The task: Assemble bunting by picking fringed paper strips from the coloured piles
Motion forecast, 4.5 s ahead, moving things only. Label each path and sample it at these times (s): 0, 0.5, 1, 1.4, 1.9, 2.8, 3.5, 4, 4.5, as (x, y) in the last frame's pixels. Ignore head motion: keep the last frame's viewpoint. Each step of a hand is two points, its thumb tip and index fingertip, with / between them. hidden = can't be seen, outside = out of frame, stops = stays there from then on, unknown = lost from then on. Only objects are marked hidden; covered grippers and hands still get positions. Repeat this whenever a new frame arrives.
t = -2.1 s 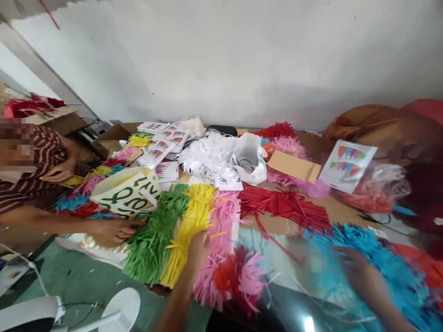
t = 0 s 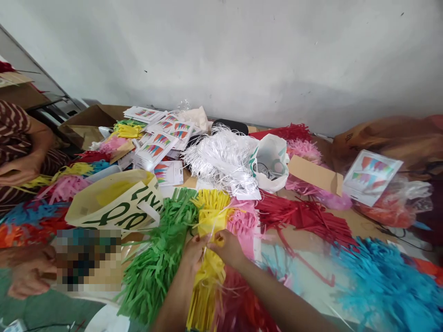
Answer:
yellow fringed paper strip: (210, 240) (214, 237) (219, 235) (225, 204) (218, 193) (369, 292) (341, 277) (347, 288) (337, 278)
left hand: (212, 233)/(210, 234) (212, 246)/(213, 244) (209, 240)/(214, 236) (248, 208)/(239, 207) (211, 186)/(206, 191) (343, 272)/(366, 275) (325, 269)/(321, 257) (331, 288)/(327, 275) (335, 289)/(329, 286)
right hand: (212, 242)/(215, 240) (220, 236)/(225, 241) (266, 218)/(261, 220) (242, 308)/(235, 297) (285, 262)/(280, 264) (372, 269)/(354, 268) (342, 308)/(330, 295) (385, 327)/(377, 312) (368, 301)/(357, 288)

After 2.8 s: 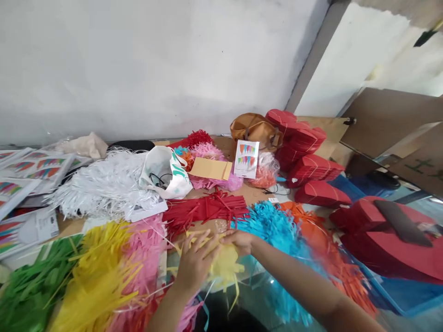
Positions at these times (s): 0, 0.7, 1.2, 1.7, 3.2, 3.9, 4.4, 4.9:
yellow fringed paper strip: (220, 258) (229, 253) (234, 259) (227, 255) (223, 262) (227, 257) (223, 257) (222, 256)
left hand: (205, 252)/(220, 244) (214, 253)/(216, 244) (224, 267)/(226, 256) (229, 265)/(230, 264) (215, 258)/(212, 262) (220, 266)/(224, 262) (212, 258)/(214, 265) (213, 255)/(213, 261)
right hand: (218, 238)/(214, 244) (226, 281)/(220, 275) (251, 276)/(248, 267) (242, 261)/(233, 256) (233, 254)/(236, 257) (237, 260)/(235, 259) (235, 253)/(238, 256) (233, 250)/(236, 251)

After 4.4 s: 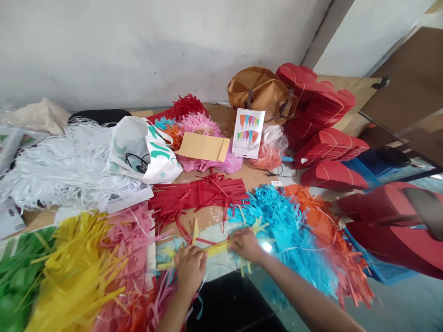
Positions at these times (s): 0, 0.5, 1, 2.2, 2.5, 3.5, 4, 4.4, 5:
left hand: (204, 251)/(207, 257) (205, 247)/(206, 253) (213, 251)/(215, 248) (207, 252)/(208, 254) (208, 251)/(208, 256) (215, 252)/(219, 251) (212, 255)/(216, 254) (209, 254)/(210, 256) (215, 255)/(222, 252)
right hand: (230, 244)/(234, 246) (228, 240)/(231, 240) (225, 245)/(227, 247) (232, 242)/(234, 242) (231, 240)/(235, 241) (227, 247)/(224, 249) (227, 248)/(225, 249) stops

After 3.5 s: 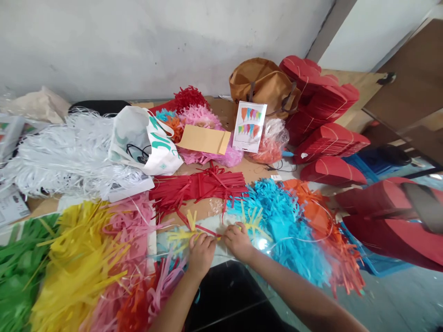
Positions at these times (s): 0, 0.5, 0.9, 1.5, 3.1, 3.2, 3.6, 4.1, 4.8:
yellow fringed paper strip: (217, 238) (217, 240) (217, 240) (218, 239) (179, 262) (173, 265) (153, 275) (177, 281) outside
loose thin red paper strip: (198, 227) (198, 227) (198, 227) (198, 227) (198, 227) (172, 242) (177, 238) hidden hidden
left hand: (213, 241)/(218, 240) (210, 244)/(215, 243) (208, 243)/(208, 244) (214, 244)/(221, 241) (161, 270)/(176, 264) (154, 277)/(170, 270) (129, 276)/(146, 270) (155, 273)/(171, 268) (203, 294)/(210, 281)
right hand: (225, 237)/(222, 238) (225, 238)/(223, 239) (226, 237)/(228, 236) (223, 236)/(226, 239) (185, 235)/(187, 246) (170, 243)/(173, 247) (179, 228)/(177, 233) (165, 247)/(170, 267) (209, 296)/(212, 273)

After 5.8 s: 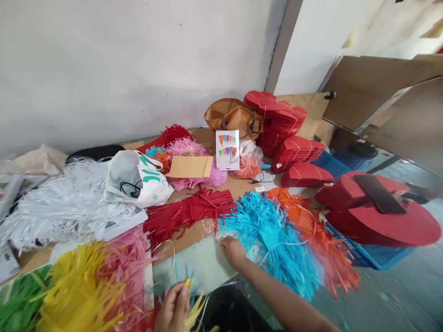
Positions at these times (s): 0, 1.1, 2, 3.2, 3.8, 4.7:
yellow fringed paper strip: hidden outside outside outside (219, 325) (229, 321)
right hand: (225, 246)/(220, 248) (189, 317)/(193, 305) (196, 331)/(195, 329) outside (239, 312)/(242, 316) (238, 298)/(234, 302)

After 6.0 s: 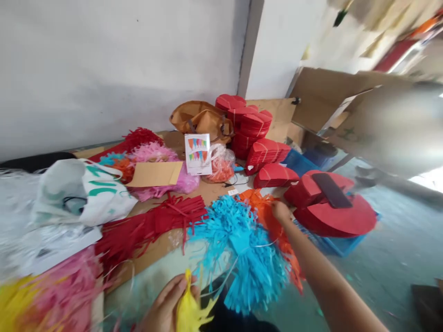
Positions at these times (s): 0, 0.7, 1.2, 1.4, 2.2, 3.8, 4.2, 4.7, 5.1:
yellow fringed paper strip: (190, 306) outside outside outside outside outside outside outside outside
left hand: (186, 284)/(185, 280) (160, 313)/(166, 311) outside outside outside unknown
right hand: (270, 204)/(272, 205) (177, 312)/(177, 319) outside outside outside outside outside outside/(155, 329) outside/(162, 331)

